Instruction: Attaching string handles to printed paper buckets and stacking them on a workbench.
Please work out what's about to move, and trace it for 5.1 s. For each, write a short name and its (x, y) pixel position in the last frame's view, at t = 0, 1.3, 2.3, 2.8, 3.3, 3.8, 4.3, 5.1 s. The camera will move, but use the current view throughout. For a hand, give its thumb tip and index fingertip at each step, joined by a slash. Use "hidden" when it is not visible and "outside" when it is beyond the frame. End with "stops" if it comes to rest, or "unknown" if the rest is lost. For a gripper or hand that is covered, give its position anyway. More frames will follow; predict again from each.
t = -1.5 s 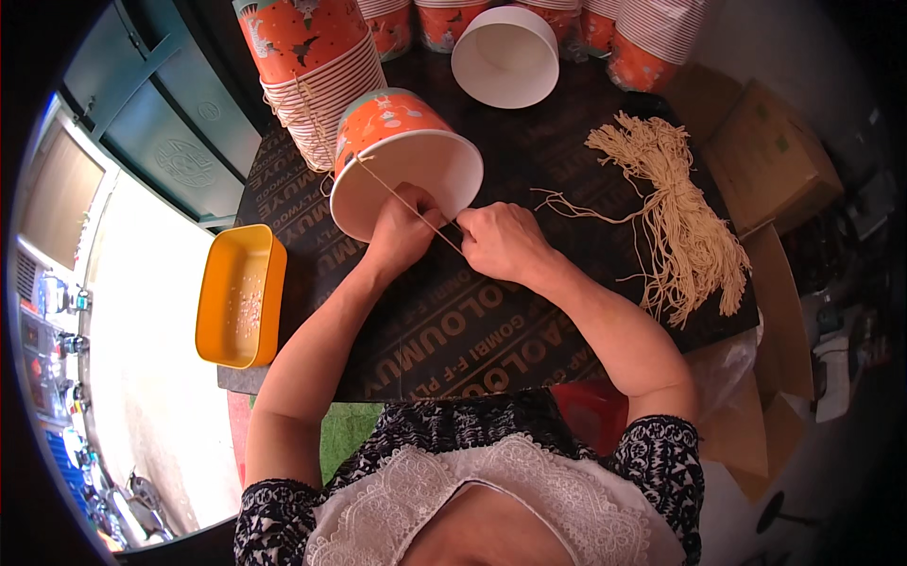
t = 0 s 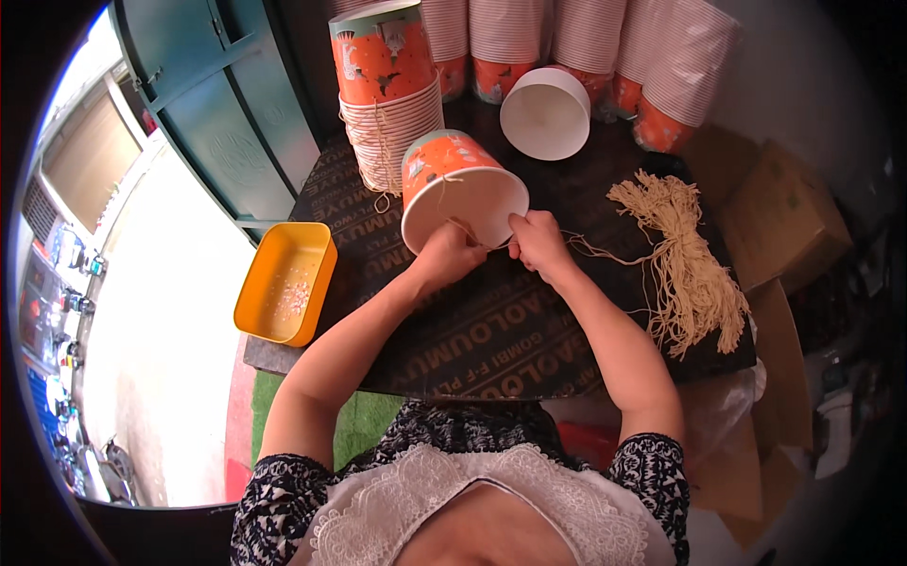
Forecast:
orange printed paper bucket with string handle: (461, 192) (383, 196) (267, 32) outside outside (366, 15) (371, 29) (380, 32)
left hand: (477, 252)/(470, 253) (350, 215)/(306, 162) (247, 35)/(240, 36) outside outside (364, 13)/outside (362, 19)/outside (363, 12)/outside
right hand: (509, 216)/(507, 235) (500, 231)/(496, 195) (500, 236)/(494, 237) (496, 242)/(492, 243) stops

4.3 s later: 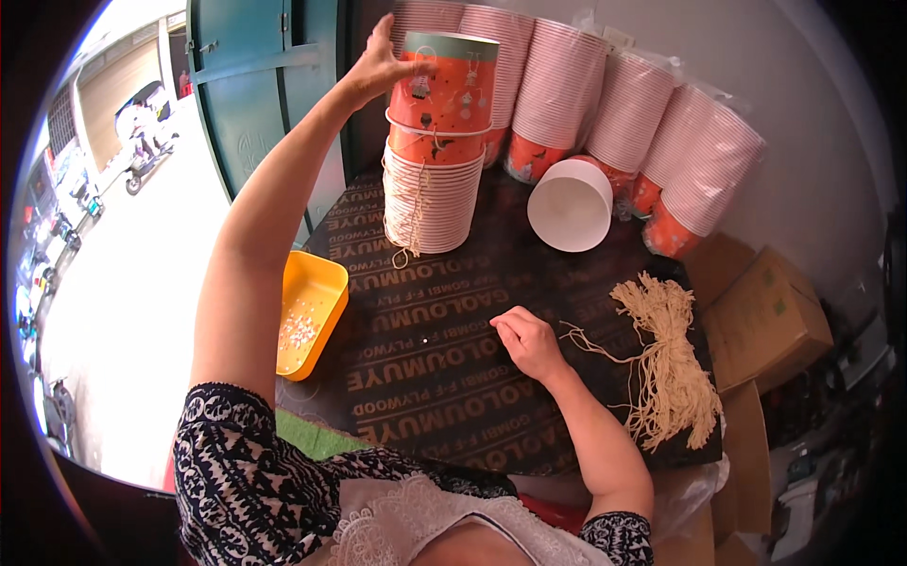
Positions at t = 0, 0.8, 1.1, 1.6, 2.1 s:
orange printed paper bucket with string handle: (444, 83) (450, 89) (448, 96) (447, 105) hidden
left hand: (441, 72)/(403, 22) (443, 66)/(424, 34) (447, 78)/(424, 42) (462, 56)/(441, 44) unknown

